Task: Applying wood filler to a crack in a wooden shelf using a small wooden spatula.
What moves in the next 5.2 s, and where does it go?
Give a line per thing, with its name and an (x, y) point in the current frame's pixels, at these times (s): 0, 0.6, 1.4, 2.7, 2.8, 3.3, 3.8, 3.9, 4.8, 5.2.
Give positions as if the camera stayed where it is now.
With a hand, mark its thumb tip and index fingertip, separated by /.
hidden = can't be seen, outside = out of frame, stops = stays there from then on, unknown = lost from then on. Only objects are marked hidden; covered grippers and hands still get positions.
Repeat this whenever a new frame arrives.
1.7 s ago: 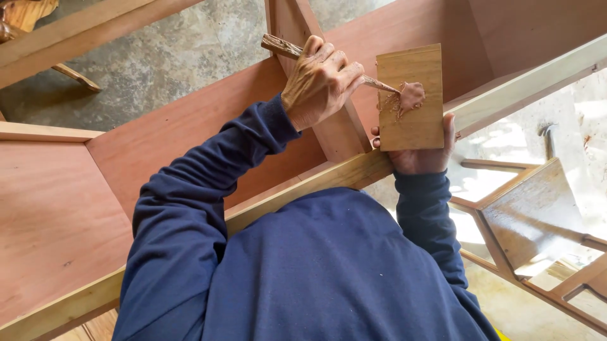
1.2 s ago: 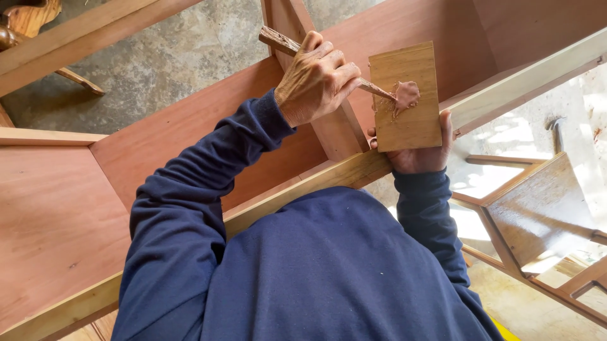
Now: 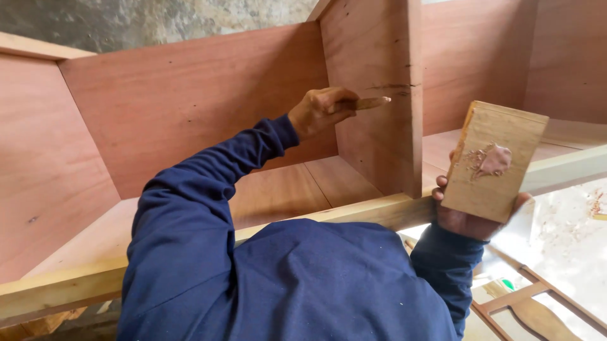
small wooden spatula: (353, 105) (370, 92) (373, 91) (374, 90) (373, 89) (372, 87) (370, 89) (375, 91) (372, 87) (379, 90)
wooden board with pink filler: (494, 161) (503, 162) stops
left hand: (353, 113)/(356, 99) (365, 102)/(367, 87) (370, 99)/(370, 83) (371, 99)/(370, 81) (371, 97)/(370, 79) (373, 99)/(371, 79) (367, 99)/(366, 80) (371, 101)/(370, 82) (370, 96)/(369, 79) (375, 100)/(374, 81)

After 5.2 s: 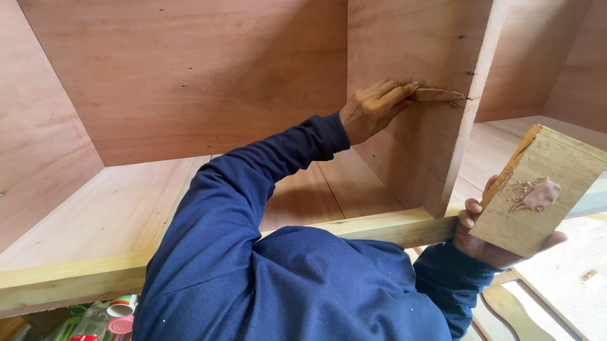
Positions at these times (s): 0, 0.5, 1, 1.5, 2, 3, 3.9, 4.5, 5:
small wooden spatula: (417, 94) (418, 95) (412, 94) (414, 95) (403, 93) (389, 95) (387, 109) (401, 90) (403, 90)
left hand: (410, 103)/(414, 82) (410, 104)/(415, 83) (404, 106)/(407, 84) (405, 106)/(410, 86) (399, 104)/(401, 84) (375, 99)/(387, 90) (383, 118)/(388, 105) (394, 98)/(403, 79) (396, 96)/(404, 80)

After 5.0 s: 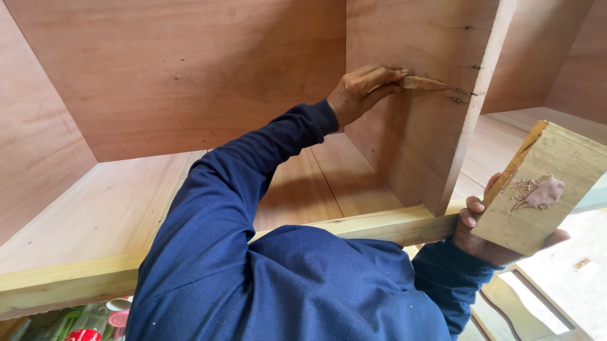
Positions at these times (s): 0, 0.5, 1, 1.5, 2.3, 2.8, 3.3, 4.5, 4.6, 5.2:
small wooden spatula: (404, 82) (402, 74) (406, 81) (407, 82) (392, 74) (394, 76) (395, 79) (392, 72) (380, 63) (381, 73)
left hand: (396, 89)/(404, 72) (397, 83)/(407, 64) (399, 90)/(406, 71) (399, 90)/(408, 71) (388, 83)/(394, 65) (388, 85)/(396, 68) (388, 87)/(394, 72) (390, 82)/(397, 64) (382, 73)/(386, 56) (381, 82)/(383, 67)

